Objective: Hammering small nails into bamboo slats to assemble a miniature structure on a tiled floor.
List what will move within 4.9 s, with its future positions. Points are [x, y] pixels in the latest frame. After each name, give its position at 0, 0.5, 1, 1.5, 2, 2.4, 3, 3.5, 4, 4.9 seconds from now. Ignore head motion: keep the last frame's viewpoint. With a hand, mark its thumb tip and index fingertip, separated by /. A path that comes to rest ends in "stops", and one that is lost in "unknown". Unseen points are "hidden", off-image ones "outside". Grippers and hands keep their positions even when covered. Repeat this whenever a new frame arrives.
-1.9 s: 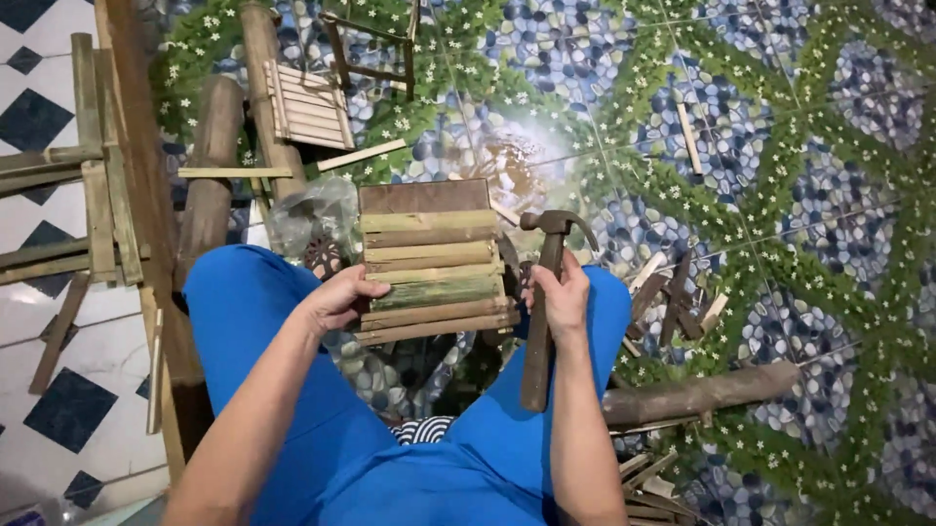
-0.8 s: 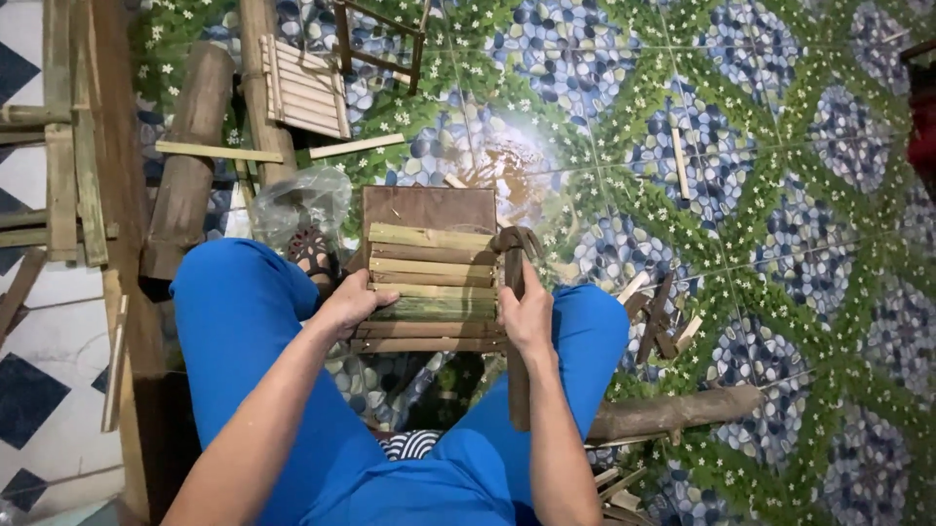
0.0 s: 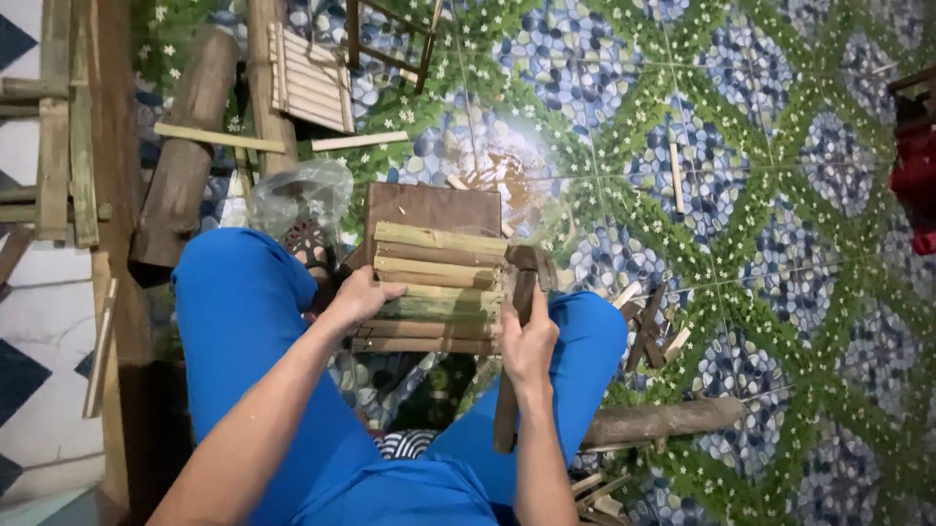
claw hammer with wooden handle: [518, 327] [517, 331] [513, 349] [507, 354] [498, 361] [493, 356] [524, 364] [526, 359] [521, 362] [529, 356]
left hand: [412, 289]/[389, 283] [414, 290]/[390, 283] [418, 286]/[382, 272] [413, 288]/[379, 272] [401, 265]/[373, 270] [395, 269]/[394, 270] [394, 261]/[390, 259] [398, 252]/[391, 248] [394, 254]/[388, 253] [415, 264]/[407, 263]
right hand: [512, 307]/[533, 284] [508, 314]/[528, 288] [505, 334]/[523, 305] [497, 337]/[515, 313] [483, 332]/[506, 309] [478, 335]/[483, 317] [516, 340]/[525, 320] [519, 338]/[527, 317] [514, 339]/[529, 315] [525, 327]/[529, 327]

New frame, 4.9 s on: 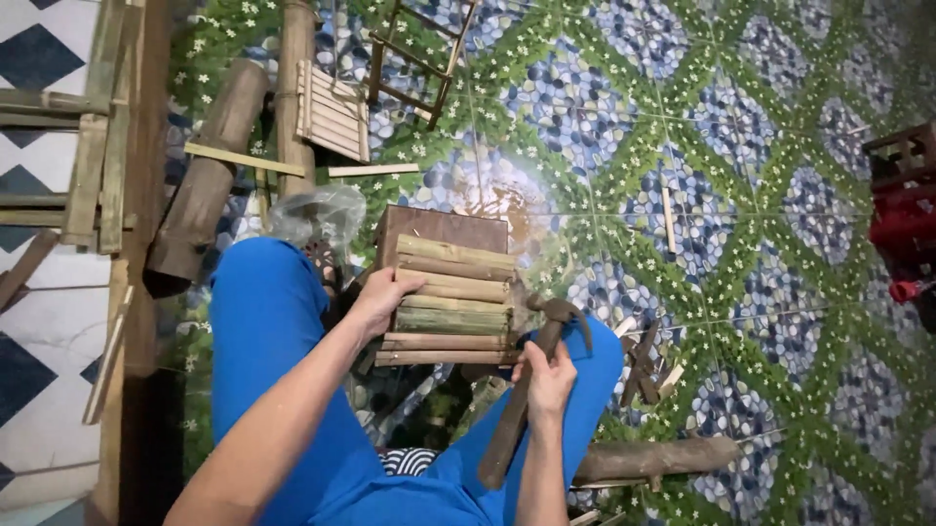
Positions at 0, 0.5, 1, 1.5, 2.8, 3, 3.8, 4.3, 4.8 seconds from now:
claw hammer with wooden handle: [532, 371] [528, 374] [524, 370] [516, 382] [520, 373] [521, 370] [504, 345] [521, 368] [558, 425]
miniature bamboo structure with green and brown slats: [450, 301] [432, 279] [428, 280] [427, 279] [444, 297] [442, 296] [440, 296] [445, 297] [450, 307]
left hand: [428, 278]/[419, 277] [404, 254]/[392, 253] [400, 256]/[388, 251] [395, 257]/[382, 255] [433, 281]/[408, 270] [429, 284]/[403, 272] [428, 287]/[402, 271] [429, 285]/[406, 266] [424, 290]/[406, 275]
right hand: [529, 343]/[533, 343] [522, 349]/[525, 344] [516, 347]/[530, 327] [509, 361]/[524, 342] [517, 346]/[521, 341] [515, 345]/[520, 333] [498, 325]/[518, 312] [514, 332]/[518, 331] [554, 385]/[555, 378]

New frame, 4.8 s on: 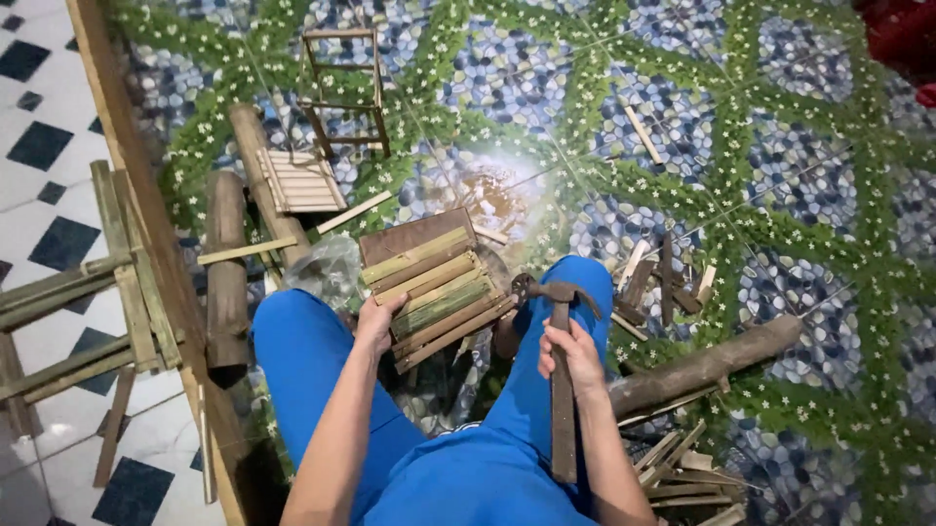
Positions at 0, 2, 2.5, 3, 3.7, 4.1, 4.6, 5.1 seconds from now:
claw hammer with wooden handle: [560, 357] [549, 348] [533, 345] [539, 343] [524, 347] [458, 342] [450, 339] [478, 336]
right hand: [544, 325]/[544, 318] [531, 324]/[527, 322] [512, 325]/[521, 336] [519, 323]/[517, 317] [502, 342]/[497, 321] [440, 347]/[435, 326] [430, 338]/[435, 312] [462, 335]/[467, 307]

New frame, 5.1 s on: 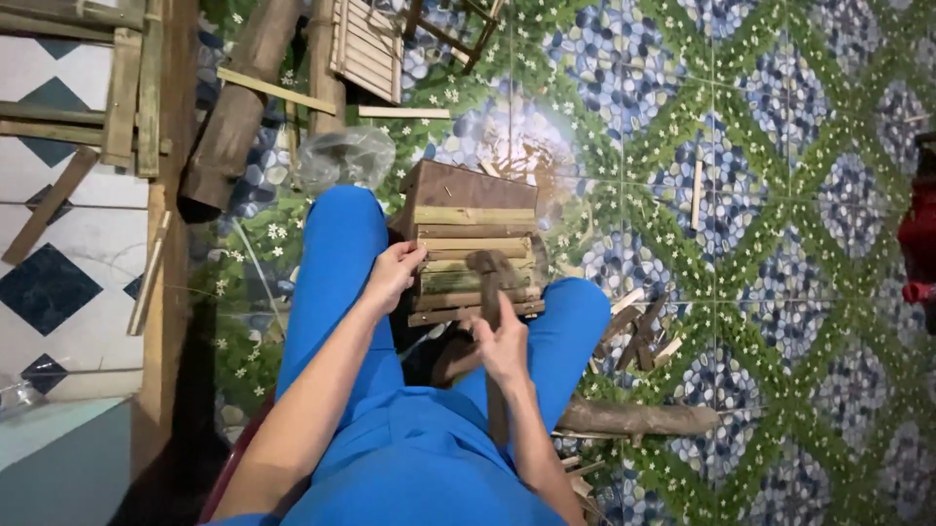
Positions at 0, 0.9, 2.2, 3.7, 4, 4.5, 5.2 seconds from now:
claw hammer with wooden handle: [493, 326] [536, 339] [541, 340] [541, 340] [541, 356] [540, 358] [541, 364]
left hand: [428, 247]/[418, 247] [439, 284]/[426, 269] [450, 285]/[435, 268] [446, 280]/[434, 266] [444, 280]/[432, 262] [445, 278]/[434, 261] [447, 286]/[428, 261]
right hand: [478, 318]/[494, 292] [530, 324]/[544, 308] [535, 325]/[543, 316] [534, 329]/[544, 317] [533, 344]/[546, 330] [532, 345]/[543, 331] [532, 350]/[545, 338]

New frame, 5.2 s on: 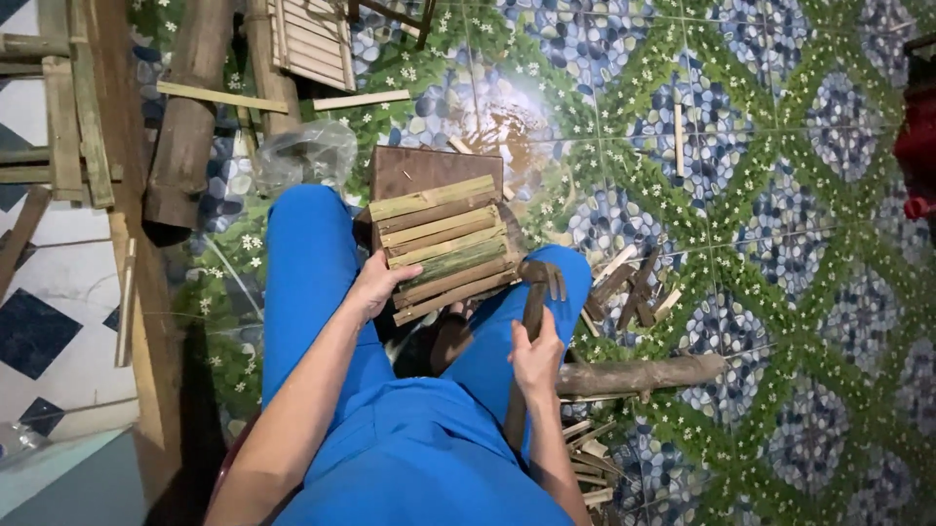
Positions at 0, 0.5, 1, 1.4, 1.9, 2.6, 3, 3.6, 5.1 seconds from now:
claw hammer with wooden handle: [528, 338] [529, 348] [480, 369] [476, 366] [485, 361] [502, 358] [509, 357] [516, 331] [501, 313]
miniature bamboo structure with green and brown slats: [443, 247] [450, 243] [450, 241] [447, 240] [448, 236] [441, 233] [435, 226] [433, 230] [443, 232]
left hand: [424, 271]/[403, 248] [408, 281]/[393, 260] [404, 283]/[397, 269] [410, 281]/[401, 266] [405, 276]/[398, 256] [411, 258]/[402, 237] [403, 259]/[395, 234] [408, 268]/[397, 245] [417, 259]/[402, 245]
right hand: [517, 325]/[529, 310] [515, 341]/[524, 327] [465, 371]/[468, 347] [460, 371]/[462, 347] [470, 364]/[473, 340] [488, 360]/[494, 338] [495, 354]/[499, 337] [504, 324]/[513, 305] [488, 303]/[502, 284]

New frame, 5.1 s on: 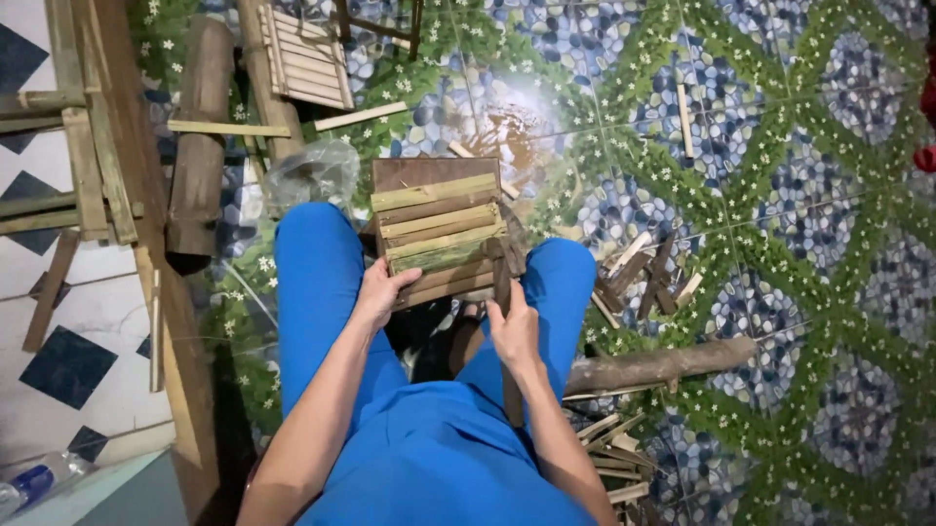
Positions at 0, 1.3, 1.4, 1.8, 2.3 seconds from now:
claw hammer with wooden handle: [506, 314] [495, 327] stops
miniature bamboo structure with green and brown slats: [442, 240] [453, 233] stops
left hand: [418, 269]/[404, 256] [402, 253]/[399, 251] [408, 253]/[403, 250] [416, 298]/[398, 265] [420, 311]/[404, 272]
right hand: [491, 306]/[504, 285] [479, 323]/[486, 302] stops

